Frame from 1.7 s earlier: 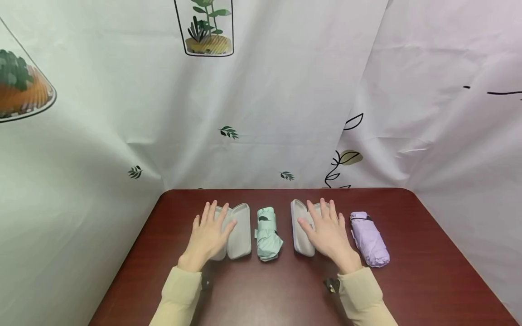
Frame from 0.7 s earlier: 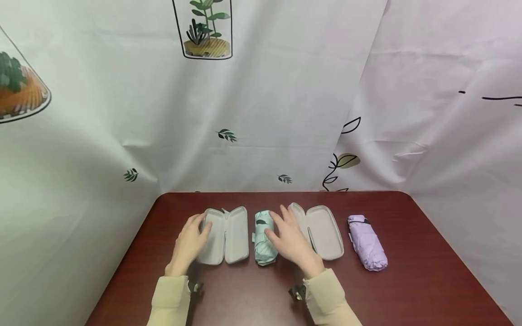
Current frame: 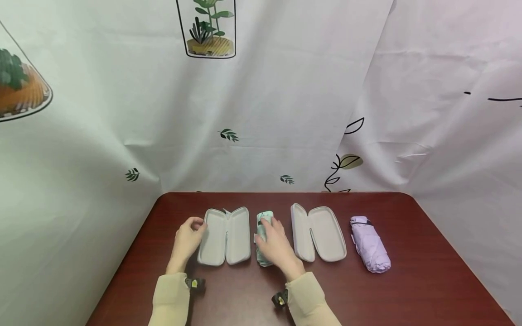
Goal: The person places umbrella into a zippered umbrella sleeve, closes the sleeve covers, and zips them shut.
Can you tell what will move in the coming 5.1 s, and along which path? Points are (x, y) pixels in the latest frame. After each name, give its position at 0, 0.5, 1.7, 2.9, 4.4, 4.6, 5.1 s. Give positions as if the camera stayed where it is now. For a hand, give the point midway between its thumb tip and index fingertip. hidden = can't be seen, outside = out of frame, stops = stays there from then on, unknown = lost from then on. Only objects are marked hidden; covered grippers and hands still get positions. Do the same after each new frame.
mint green folded umbrella: (265, 239) (266, 239) (267, 239) (248, 234) (241, 236) (241, 236) (241, 232)
right hand: (255, 230) (257, 228) (262, 229) (244, 225) (235, 227) (233, 226) (235, 222)

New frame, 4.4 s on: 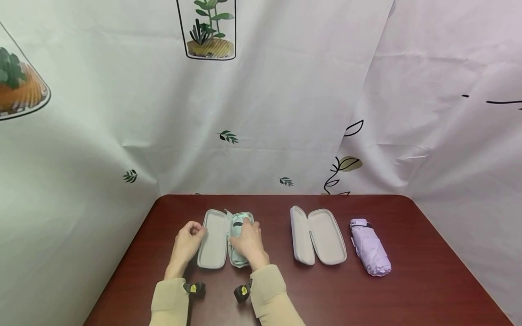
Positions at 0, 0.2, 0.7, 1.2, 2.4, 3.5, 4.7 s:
left hand: (197, 231) (197, 232) (197, 232) (197, 231) (200, 229) (200, 228) (210, 220)
right hand: (235, 230) (232, 228) (234, 224) (235, 227) (236, 225) (252, 230) (252, 232)

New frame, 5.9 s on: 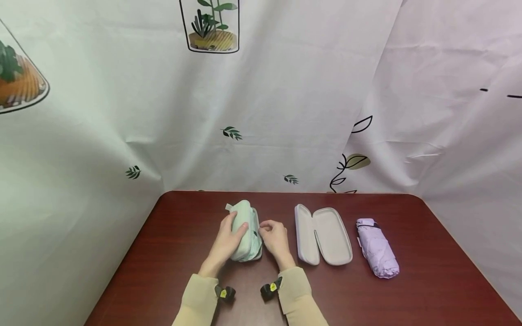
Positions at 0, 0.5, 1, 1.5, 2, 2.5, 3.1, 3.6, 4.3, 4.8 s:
left hand: (236, 219) (243, 225) (248, 226) (250, 227) (251, 227) (249, 227) (253, 227) (251, 228) (244, 227) (242, 226)
right hand: (255, 230) (256, 229) (256, 230) (257, 229) (257, 232) (256, 237) (258, 230) (253, 223) (245, 223) (244, 236)

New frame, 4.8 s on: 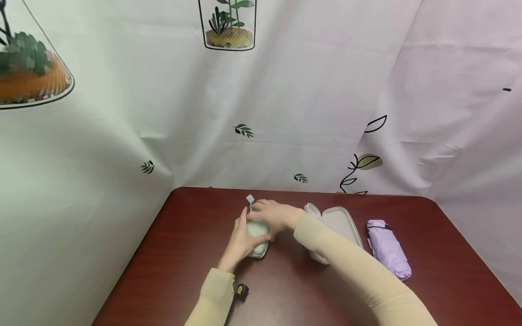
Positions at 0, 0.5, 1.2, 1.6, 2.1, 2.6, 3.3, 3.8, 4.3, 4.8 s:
left hand: (252, 223) (248, 221) (241, 225) (240, 225) (237, 231) (228, 243) (222, 253) stops

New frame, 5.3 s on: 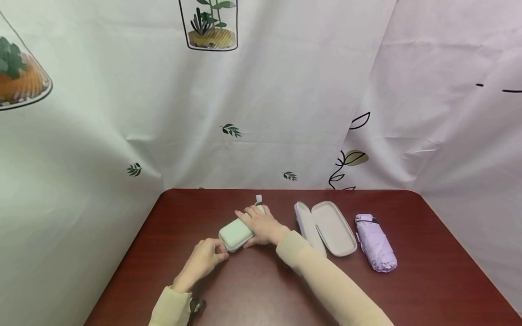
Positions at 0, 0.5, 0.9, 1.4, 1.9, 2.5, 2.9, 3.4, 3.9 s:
left hand: (221, 259) (226, 259) (224, 256) (226, 254) (232, 248) (231, 247) (231, 247) (235, 249) (239, 251)

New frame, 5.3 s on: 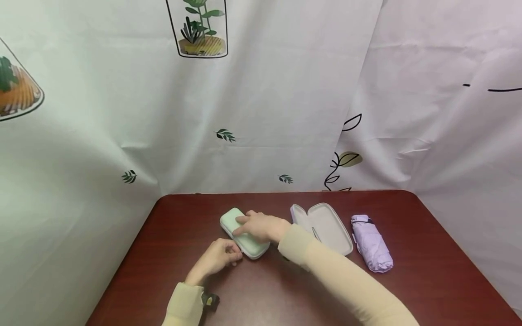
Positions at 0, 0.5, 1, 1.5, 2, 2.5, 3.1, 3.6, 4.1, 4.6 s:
left hand: (236, 260) (230, 257) (221, 258) (218, 257) (216, 260) (218, 262) (216, 261) (217, 259) (220, 257) (223, 258)

